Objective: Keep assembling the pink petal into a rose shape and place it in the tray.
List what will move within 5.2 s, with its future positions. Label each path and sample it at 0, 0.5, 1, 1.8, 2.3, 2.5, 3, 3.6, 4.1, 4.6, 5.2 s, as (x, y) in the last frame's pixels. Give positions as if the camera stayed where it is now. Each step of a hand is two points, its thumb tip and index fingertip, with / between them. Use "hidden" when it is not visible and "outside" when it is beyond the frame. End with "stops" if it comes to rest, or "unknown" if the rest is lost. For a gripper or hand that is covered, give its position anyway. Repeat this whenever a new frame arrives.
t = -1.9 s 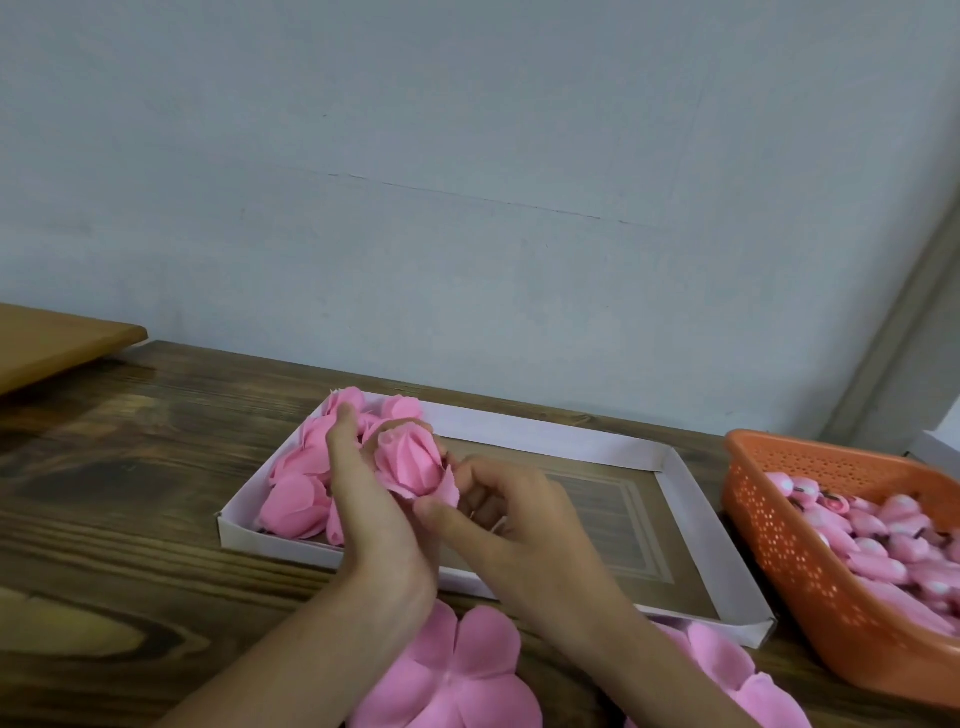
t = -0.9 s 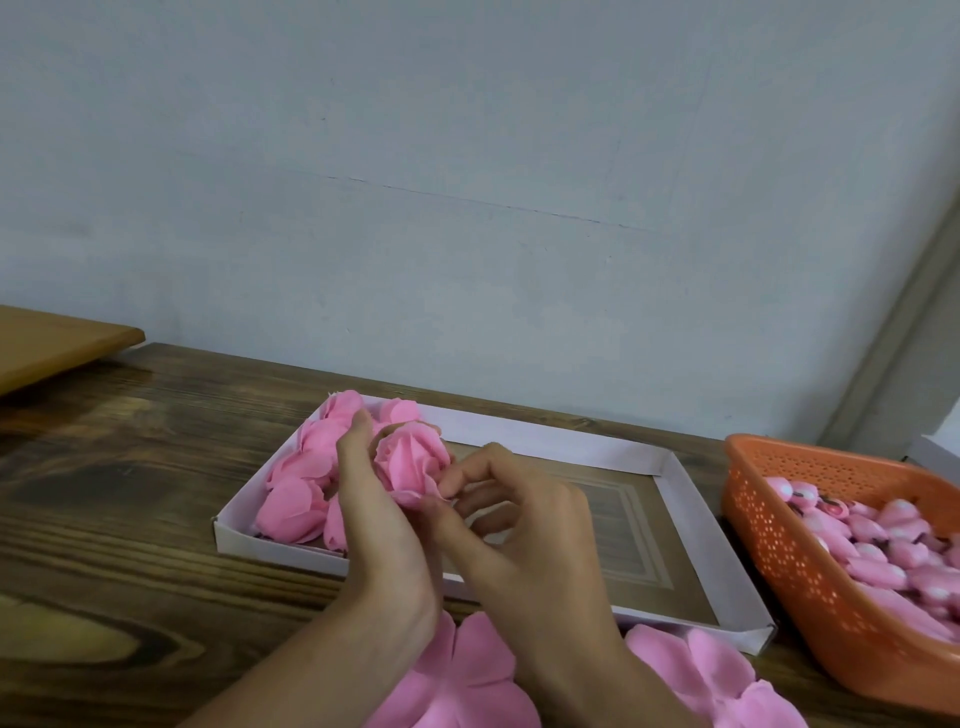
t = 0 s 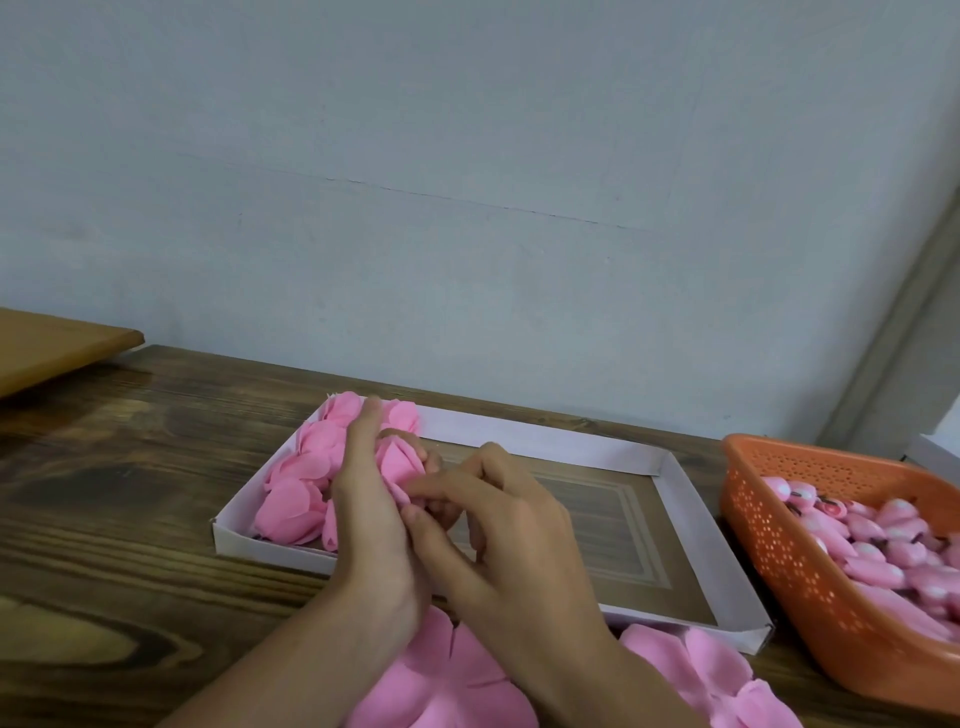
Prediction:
pink foam rose: (399, 470) (390, 477) (408, 473) (425, 479) (445, 471) (450, 474) (414, 479) (415, 477) (423, 485) (438, 487) (448, 489)
left hand: (385, 392)/(424, 466) (345, 397)/(410, 465) (349, 390)/(432, 449) (371, 390)/(434, 491) (379, 383)/(466, 461) (389, 386)/(479, 458) (371, 404)/(430, 477) (371, 410)/(435, 473) (370, 415)/(437, 445) (397, 411)/(461, 469) (419, 415)/(466, 449)
right hand: (408, 511)/(397, 489) (410, 515)/(400, 505) (431, 514)/(402, 495) (428, 522)/(414, 491) (433, 514)/(456, 496) (462, 505)/(471, 491) (416, 516)/(443, 478) (427, 514)/(438, 503) (418, 518)/(435, 496) (454, 487)/(468, 484) (474, 492)/(480, 487)

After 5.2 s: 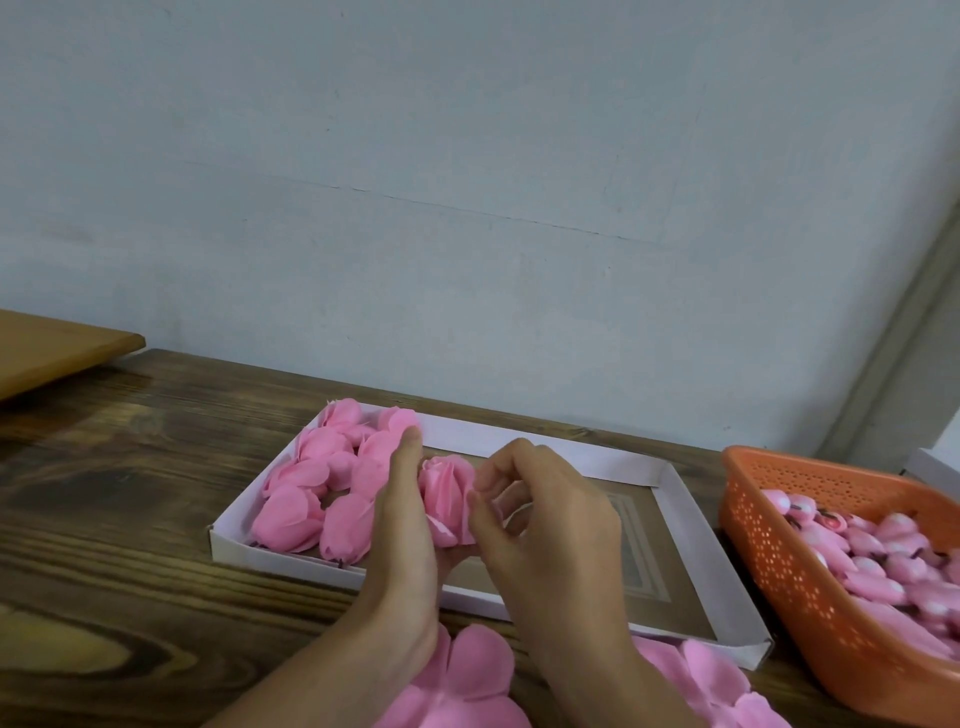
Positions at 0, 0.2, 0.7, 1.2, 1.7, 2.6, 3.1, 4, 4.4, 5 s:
pink foam rose: (447, 498) (445, 495) (443, 494) (452, 501) (417, 507) (417, 491) (412, 488) (433, 485) (418, 491) (431, 478)
left hand: (419, 424)/(465, 458) (413, 420)/(454, 451) (411, 418)/(457, 453) (425, 420)/(486, 472) (377, 427)/(436, 466) (359, 419)/(444, 455) (365, 417)/(450, 438) (452, 419)/(464, 460) (456, 420)/(438, 464) (492, 430)/(508, 446)
right hand: (473, 502)/(480, 497) (492, 503)/(488, 484) (473, 504)/(486, 453) (470, 496)/(484, 463) (425, 513)/(445, 489) (429, 528)/(434, 496) (418, 535)/(425, 505) (437, 512)/(440, 503) (423, 529)/(441, 489) (436, 491)/(417, 486)

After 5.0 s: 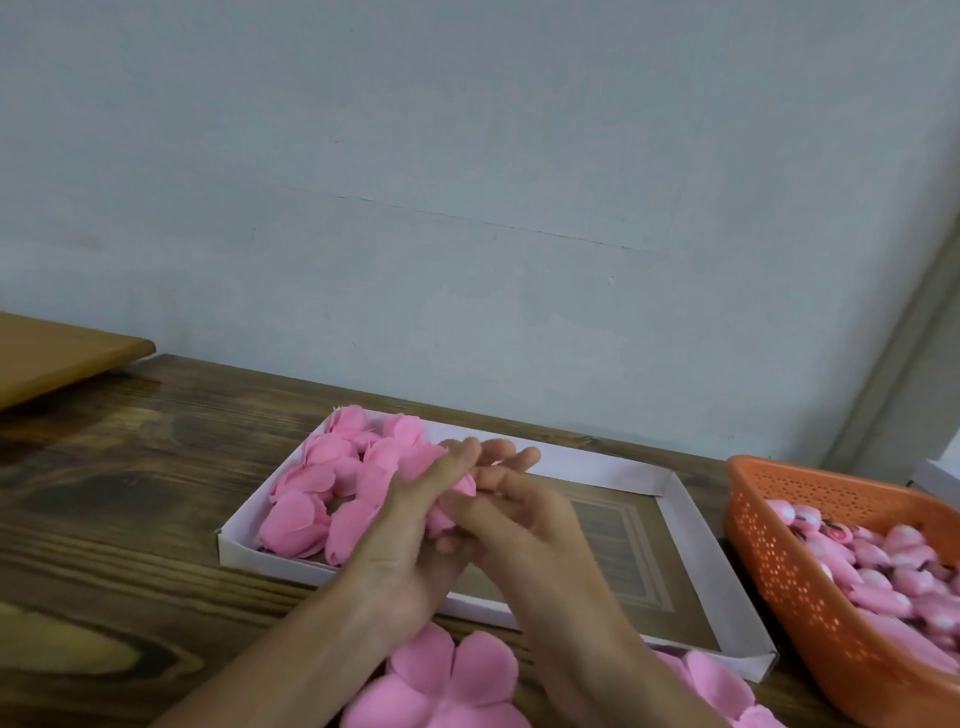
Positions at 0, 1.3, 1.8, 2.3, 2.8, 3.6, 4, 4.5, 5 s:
pink foam rose: (437, 485) (430, 469) (450, 487) (429, 485) (440, 484) (435, 484) (439, 485) (440, 479) (433, 463)
left hand: (497, 438)/(513, 454) (489, 453)/(469, 495) (496, 483)/(479, 497) (461, 437)/(469, 443) (495, 437)/(516, 453) (486, 422)/(493, 476) (476, 419)/(485, 471) (492, 439)/(499, 485) (503, 433)/(491, 489)
right hand: (441, 498)/(423, 493) (510, 473)/(476, 463) (502, 509)/(445, 486) (429, 514)/(447, 467) (452, 488)/(430, 504) (454, 479)/(439, 504) (427, 523)/(432, 481) (440, 506)/(431, 508) (482, 499)/(489, 514)

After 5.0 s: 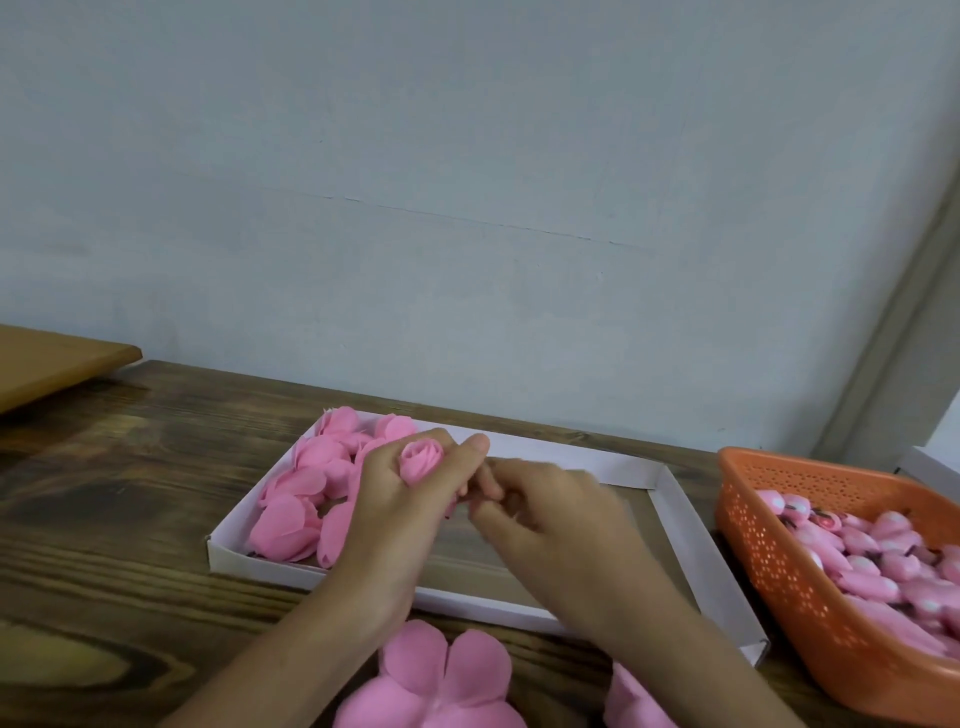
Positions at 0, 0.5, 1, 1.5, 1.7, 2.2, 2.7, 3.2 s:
pink foam rose: (422, 464) (433, 479) (454, 489) (452, 475) (450, 457) (450, 447) (448, 456) (440, 450)
left hand: (491, 432)/(480, 488) (460, 467)/(464, 485) (476, 507)/(487, 481) (510, 513)/(462, 415) (497, 500)/(429, 388) (491, 524)/(460, 543) (491, 526)/(456, 547) (492, 533)/(459, 546)
right hand: (472, 498)/(479, 513) (485, 506)/(430, 475) (438, 503)/(454, 477) (444, 498)/(443, 489) (445, 456)/(447, 451) (444, 446)/(454, 444) (441, 450)/(457, 444) (434, 435)/(445, 437)

